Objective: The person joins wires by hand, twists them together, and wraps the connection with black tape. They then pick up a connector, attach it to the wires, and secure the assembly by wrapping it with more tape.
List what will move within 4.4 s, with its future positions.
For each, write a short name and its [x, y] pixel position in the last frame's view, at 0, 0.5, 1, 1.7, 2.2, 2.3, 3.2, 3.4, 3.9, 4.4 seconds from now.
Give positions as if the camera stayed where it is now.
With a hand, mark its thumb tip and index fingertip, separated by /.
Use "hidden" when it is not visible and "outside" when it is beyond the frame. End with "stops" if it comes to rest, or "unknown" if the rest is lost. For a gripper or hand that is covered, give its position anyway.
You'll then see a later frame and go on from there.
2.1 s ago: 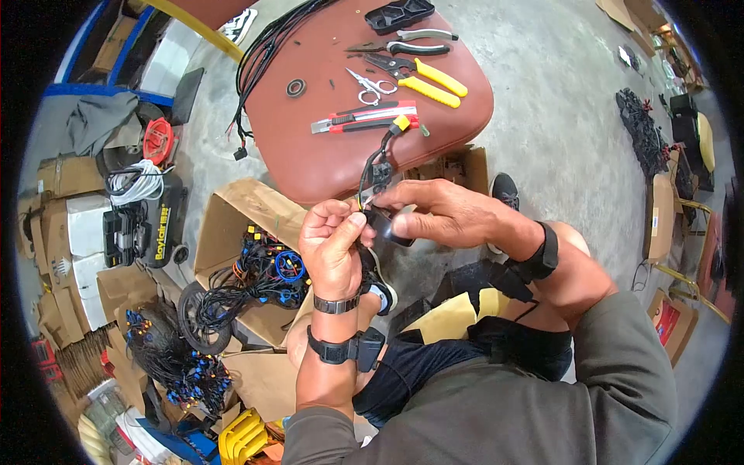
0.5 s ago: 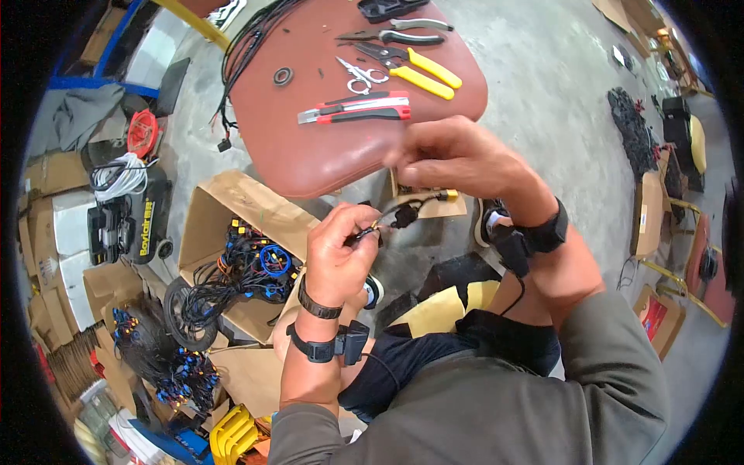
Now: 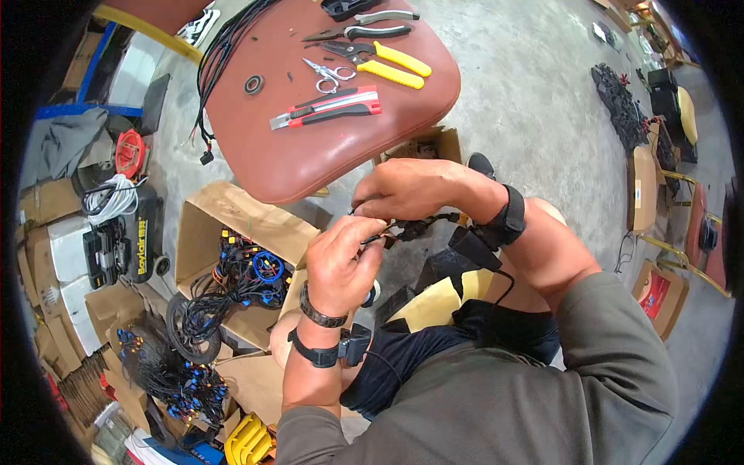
black electrical tape roll: hidden [351, 196] [341, 182] [342, 186] [336, 198] [338, 212] [327, 225] [344, 235] [351, 243] [357, 248]
wire harness with yellow connector: [409, 228] [406, 216] [394, 219] [400, 221] [387, 195] [335, 214] [321, 177] [349, 196] [362, 198] [360, 202]
left hand: [375, 241]/[378, 225] [373, 234]/[366, 221] [362, 220]/[347, 219] [364, 234]/[356, 229] [353, 228]/[346, 216] [341, 217]/[329, 199] [303, 221]/[293, 196] [323, 228]/[317, 202] [345, 226]/[335, 204] [353, 224]/[349, 210]
right hand: [368, 214]/[365, 206] [359, 194]/[349, 176] [349, 189]/[334, 159] [354, 196]/[339, 161] [368, 222]/[323, 161] [371, 235]/[320, 169] [364, 222]/[344, 200] [372, 207]/[323, 159] [375, 211]/[351, 191] [372, 208]/[355, 193]

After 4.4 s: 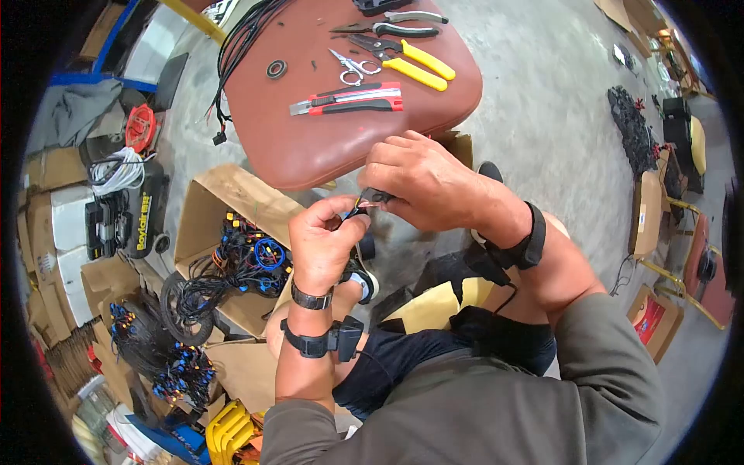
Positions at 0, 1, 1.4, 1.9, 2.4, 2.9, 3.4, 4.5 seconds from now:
black electrical tape roll: [366, 242] [338, 251] [349, 237] [355, 226] [356, 223] [342, 228] [352, 203] [327, 213]
wire harness with yellow connector: [374, 195] [336, 194] [354, 201] [398, 264] [406, 264] [380, 266] [397, 233] [340, 149]
left hand: [364, 217]/[362, 203] [308, 232]/[309, 214] [329, 236]/[320, 213] [350, 273]/[339, 259] [350, 272]/[351, 258] [326, 267]/[322, 253] [351, 250]/[351, 242] [305, 198]/[290, 191]
right hand: [386, 203]/[371, 185] [382, 190]/[376, 176] [358, 226]/[341, 208] [372, 229]/[335, 210] [371, 214]/[349, 209] [377, 229]/[339, 206] [363, 206]/[342, 187] [347, 253]/[309, 180]

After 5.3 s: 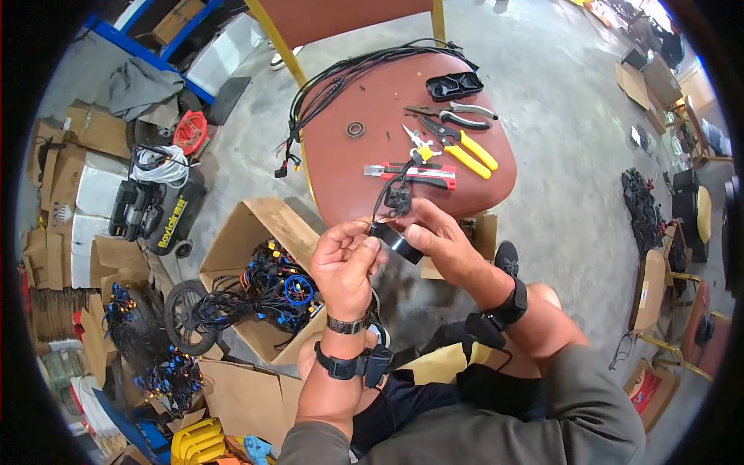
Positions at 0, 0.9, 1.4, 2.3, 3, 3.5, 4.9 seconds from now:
black electrical tape roll: [399, 243] [396, 238] [398, 260] [403, 264] [404, 255] [410, 249] [403, 284]
wire harness with yellow connector: [398, 196] [398, 203] [406, 206] [404, 203] [396, 206] [404, 217] [437, 310]
left hand: [372, 240]/[360, 225] [374, 232]/[365, 218] [385, 238]/[384, 217] [397, 237]/[394, 222] [364, 238]/[365, 213] [384, 253]/[372, 223] [404, 316]/[408, 309]
right hand: [407, 229]/[394, 220] [397, 241]/[385, 198] [406, 231]/[393, 188] [402, 227]/[399, 191] [404, 244]/[391, 237] [410, 232]/[396, 221] [416, 267]/[394, 268]

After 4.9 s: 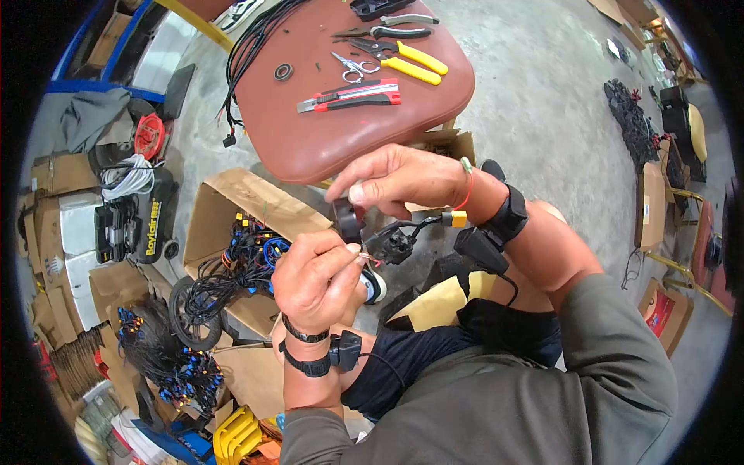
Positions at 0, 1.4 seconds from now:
black electrical tape roll: [348, 220] [375, 193]
wire harness with yellow connector: [394, 243] [407, 174]
left hand: [357, 258]/[354, 248] [357, 209]/[344, 195]
right hand: [355, 195]/[336, 203] [391, 212]/[363, 184]

